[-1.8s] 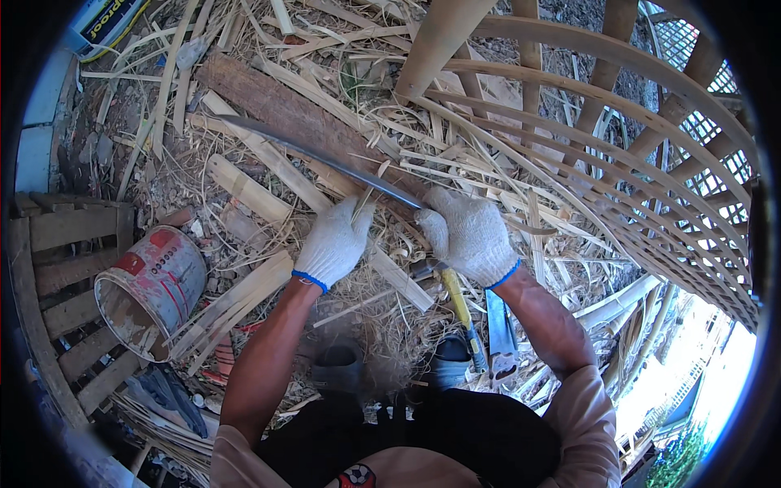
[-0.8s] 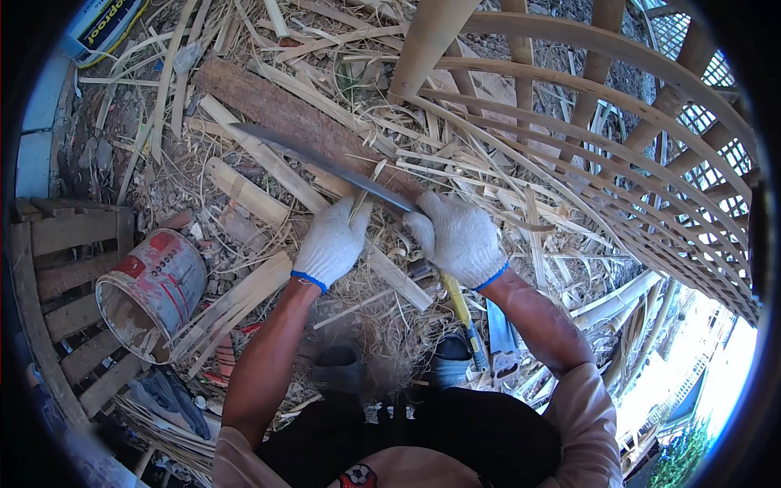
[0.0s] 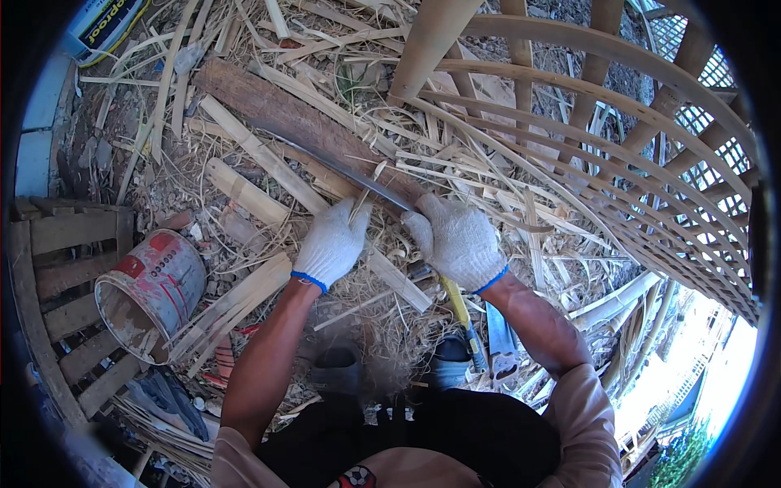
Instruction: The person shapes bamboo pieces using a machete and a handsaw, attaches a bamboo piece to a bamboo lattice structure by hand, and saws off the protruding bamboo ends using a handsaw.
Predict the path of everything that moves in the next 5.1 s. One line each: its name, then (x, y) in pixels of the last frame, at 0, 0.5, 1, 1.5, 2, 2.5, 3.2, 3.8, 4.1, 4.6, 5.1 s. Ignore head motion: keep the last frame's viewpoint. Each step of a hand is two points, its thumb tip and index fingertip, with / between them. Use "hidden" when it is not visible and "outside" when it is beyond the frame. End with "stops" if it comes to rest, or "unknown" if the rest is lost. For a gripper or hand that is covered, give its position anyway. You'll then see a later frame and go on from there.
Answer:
machete with dark handle: (364, 182) (371, 179) (349, 190) (371, 174) (371, 177) (363, 183) (379, 179) (400, 178) (406, 180) (402, 182) (395, 190)
right hand: (408, 218)/(426, 214) (409, 216)/(430, 215) (407, 226)/(426, 216) (412, 215)/(431, 212) (412, 216)/(428, 209) (414, 223)/(423, 208) (420, 219)/(432, 212) (430, 227)/(441, 219) (436, 228)/(448, 219) (437, 237)/(449, 227) (436, 237)/(448, 229)

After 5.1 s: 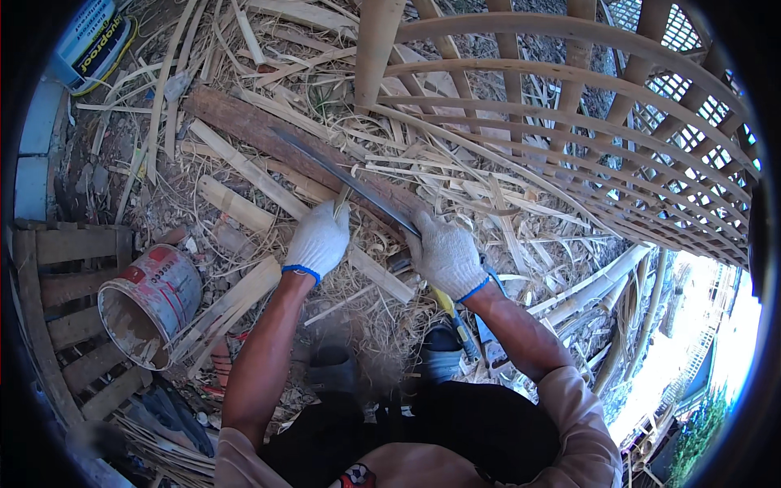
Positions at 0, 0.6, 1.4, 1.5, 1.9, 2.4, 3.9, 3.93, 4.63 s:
machete with dark handle: (367, 195) (381, 204) (381, 208) (386, 211) (406, 213) (417, 225) (505, 307) stops
green split bamboo strip: (340, 203) (337, 206) (335, 205) (338, 205) (344, 205) (363, 223) (317, 322) (319, 324) (328, 345)
left hand: (344, 207)/(336, 217) (338, 211)/(328, 222) (337, 211)/(326, 223) (338, 209)/(328, 221) (347, 222)/(325, 223) (370, 243)/(343, 236) (316, 328)/(316, 316) (314, 330)/(314, 316) (318, 349)/(318, 334)
right hand: (408, 232)/(419, 225) (409, 241)/(419, 236) (415, 247)/(427, 240) (416, 246)/(428, 239) (423, 241)/(435, 239) (442, 245)/(455, 226) (447, 208)/(409, 173) (448, 217)/(407, 170) (468, 237)/(445, 200)

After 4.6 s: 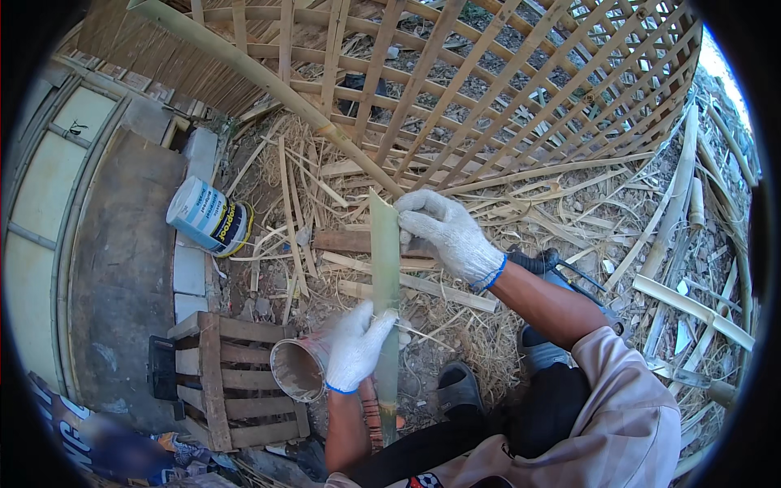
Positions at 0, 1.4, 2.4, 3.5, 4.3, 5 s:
green split bamboo strip: (386, 296) (407, 303) (443, 274) (319, 252) (331, 246) (336, 246)
handsaw with wooden handle: (555, 283) (555, 283) (555, 283) (606, 299) (377, 244) (374, 234)
left hand: (392, 313)/(397, 312) (283, 363)/(289, 349) (438, 286)/(435, 273) (366, 239)/(361, 247) (380, 243)/(363, 229) (356, 243)/(353, 234)
right hand: (403, 217)/(397, 212) (443, 282)/(432, 284) (444, 342)/(437, 341) (695, 350)/(699, 353) (430, 289)/(436, 282) (433, 275)/(451, 265)

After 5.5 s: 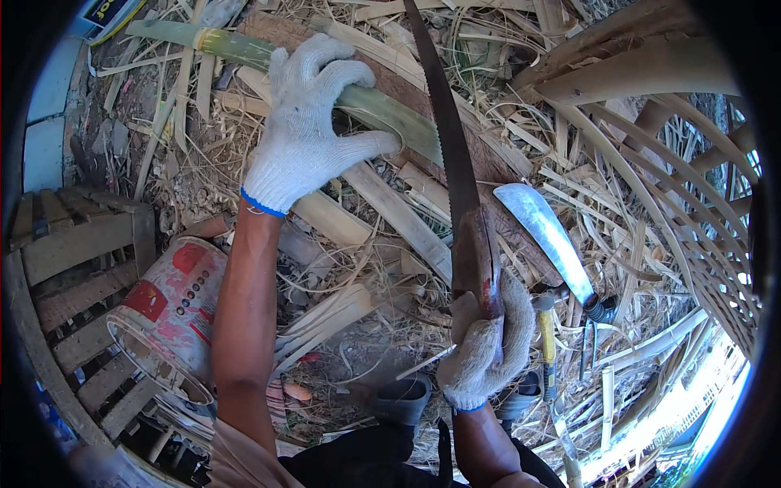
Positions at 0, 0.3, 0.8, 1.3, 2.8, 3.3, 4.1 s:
green split bamboo strip: (290, 66) (287, 66) (303, 66) (300, 64) hidden (281, 52) (251, 61)
handsaw with wooden handle: (458, 165) (455, 160) (451, 172) (495, 225) (541, 355) (569, 296) (582, 356)
left hand: (371, 139)/(364, 79) (375, 128)/(364, 76) (397, 136)/(383, 51) (400, 126)/(370, 41) unknown
right hand: (458, 308)/(490, 283) (482, 315)/(502, 276) (465, 335)/(494, 290) (448, 308)/(479, 264) (460, 337)/(483, 299) (444, 279)/(478, 230) (480, 342)/(497, 300)

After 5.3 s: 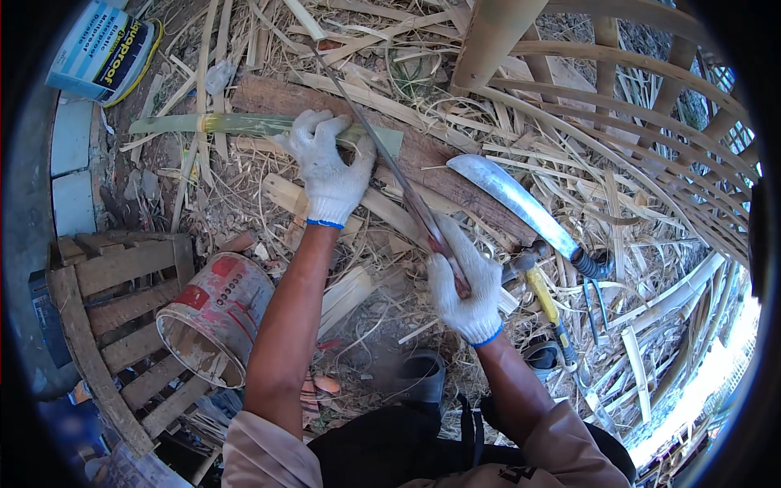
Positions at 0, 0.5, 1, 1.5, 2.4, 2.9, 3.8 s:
handsaw with wooden handle: (397, 171) (415, 207) (388, 170) (387, 167) (419, 213) (385, 154) (425, 208)
right hand: (434, 260)/(444, 215) (456, 294)/(463, 255) (432, 265)/(441, 221) (425, 254)/(430, 216) (454, 302)/(465, 262) (415, 243)/(425, 203) (460, 291)/(472, 257)

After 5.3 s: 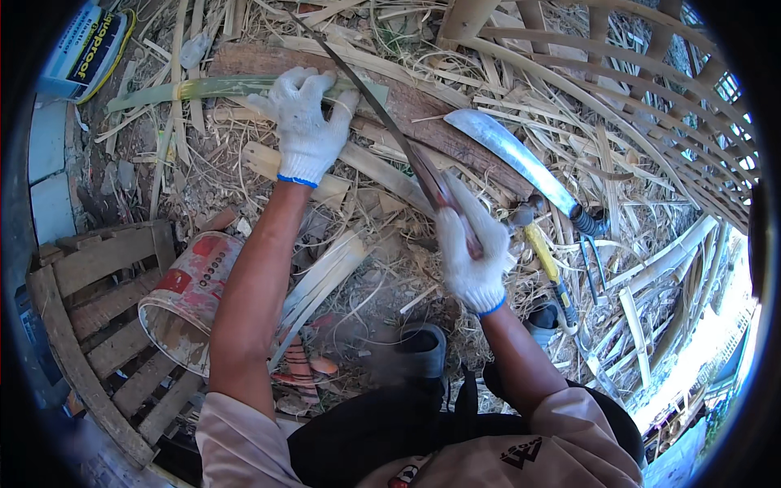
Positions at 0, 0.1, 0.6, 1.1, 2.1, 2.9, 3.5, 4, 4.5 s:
green split bamboo strip: (246, 85) (248, 86) (218, 91) (205, 89) hidden hidden hidden hidden hidden
handsaw with wooden handle: (397, 137) (375, 102) (407, 108) (440, 178) stops
left hand: (347, 97)/(331, 76) (350, 98)/(334, 79) (345, 98)/(329, 83) (270, 74)/(246, 98) unknown
right hand: (441, 217)/(451, 178) (410, 173)/(421, 137) (478, 189)/(476, 158) (612, 329)/(629, 291) (589, 477)/(597, 445) unknown

